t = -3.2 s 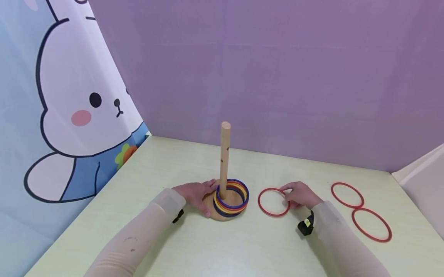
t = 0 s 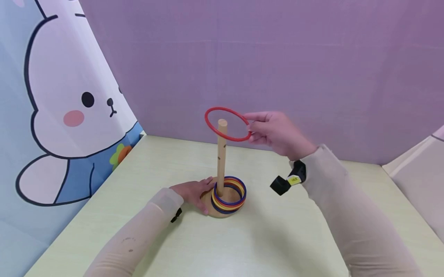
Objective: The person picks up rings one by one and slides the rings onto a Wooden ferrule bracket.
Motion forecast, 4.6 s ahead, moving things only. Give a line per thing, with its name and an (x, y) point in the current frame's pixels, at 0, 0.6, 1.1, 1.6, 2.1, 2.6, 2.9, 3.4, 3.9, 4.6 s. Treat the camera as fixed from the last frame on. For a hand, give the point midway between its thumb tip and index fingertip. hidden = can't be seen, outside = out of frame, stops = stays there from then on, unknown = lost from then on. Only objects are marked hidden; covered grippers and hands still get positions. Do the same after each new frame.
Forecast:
red plastic ring: (228, 124) (220, 135) (219, 140) (222, 148) (225, 164) (226, 175) (230, 179) (230, 187) (231, 190) (230, 191)
right hand: (243, 122) (234, 131) (233, 136) (235, 142) (237, 157) (239, 169) (242, 173) (241, 181) (242, 183) (280, 190)

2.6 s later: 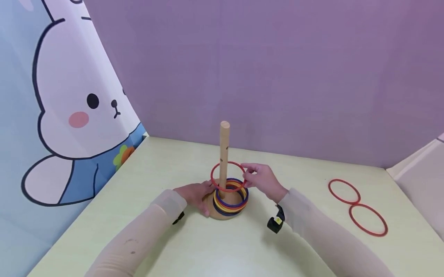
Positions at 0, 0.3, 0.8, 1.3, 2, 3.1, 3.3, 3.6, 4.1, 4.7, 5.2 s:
red plastic ring: (228, 176) (232, 181) (232, 189) (233, 191) stops
red plastic ring: (368, 219) (368, 219) (368, 219) (368, 219) (368, 219) (367, 219) (367, 219) (367, 220) (361, 230) (330, 223) (299, 215)
right hand: (242, 171) (245, 175) (244, 182) (244, 185) (282, 192) (354, 211) (354, 212) (354, 211) (353, 214) (334, 214) (306, 208)

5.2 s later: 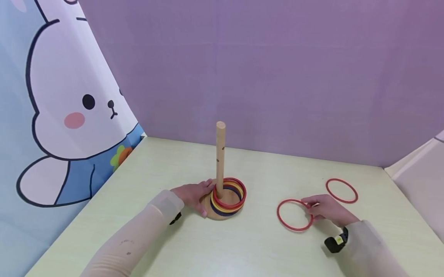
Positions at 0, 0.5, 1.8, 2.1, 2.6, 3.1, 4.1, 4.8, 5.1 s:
red plastic ring: (296, 215) (281, 196) (267, 150) (265, 140) (247, 128) (233, 125) (221, 153) (220, 165) (222, 169)
right hand: (304, 208) (289, 190) (280, 144) (280, 136) (265, 126) (249, 125) (233, 145) (232, 156) (233, 160)

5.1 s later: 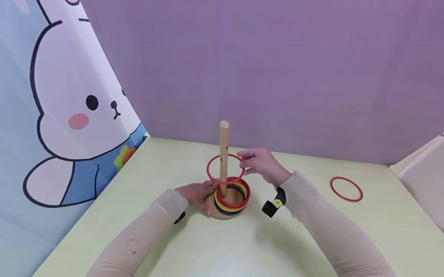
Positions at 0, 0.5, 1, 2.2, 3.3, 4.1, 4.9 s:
red plastic ring: (225, 168) (233, 180) (234, 186) stops
red plastic ring: (346, 189) (346, 189) (346, 189) (346, 189) (346, 188) hidden (338, 207)
right hand: (237, 160) (244, 171) (245, 177) (313, 179) (340, 199) unknown

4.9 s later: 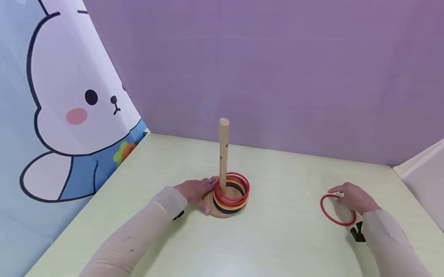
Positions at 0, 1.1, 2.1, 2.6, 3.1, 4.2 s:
red plastic ring: (339, 209) (328, 213) (293, 212) (284, 208) (284, 190) (267, 138)
right hand: (334, 199) (327, 199) (301, 203) (291, 196) (292, 176) (282, 125)

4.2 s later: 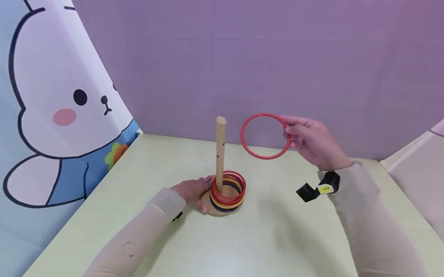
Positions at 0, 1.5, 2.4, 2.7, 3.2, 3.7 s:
red plastic ring: (266, 136) (229, 129) (226, 149) (227, 156) (226, 171) (225, 184)
right hand: (279, 123) (245, 120) (239, 140) (240, 148) (239, 163) (237, 176)

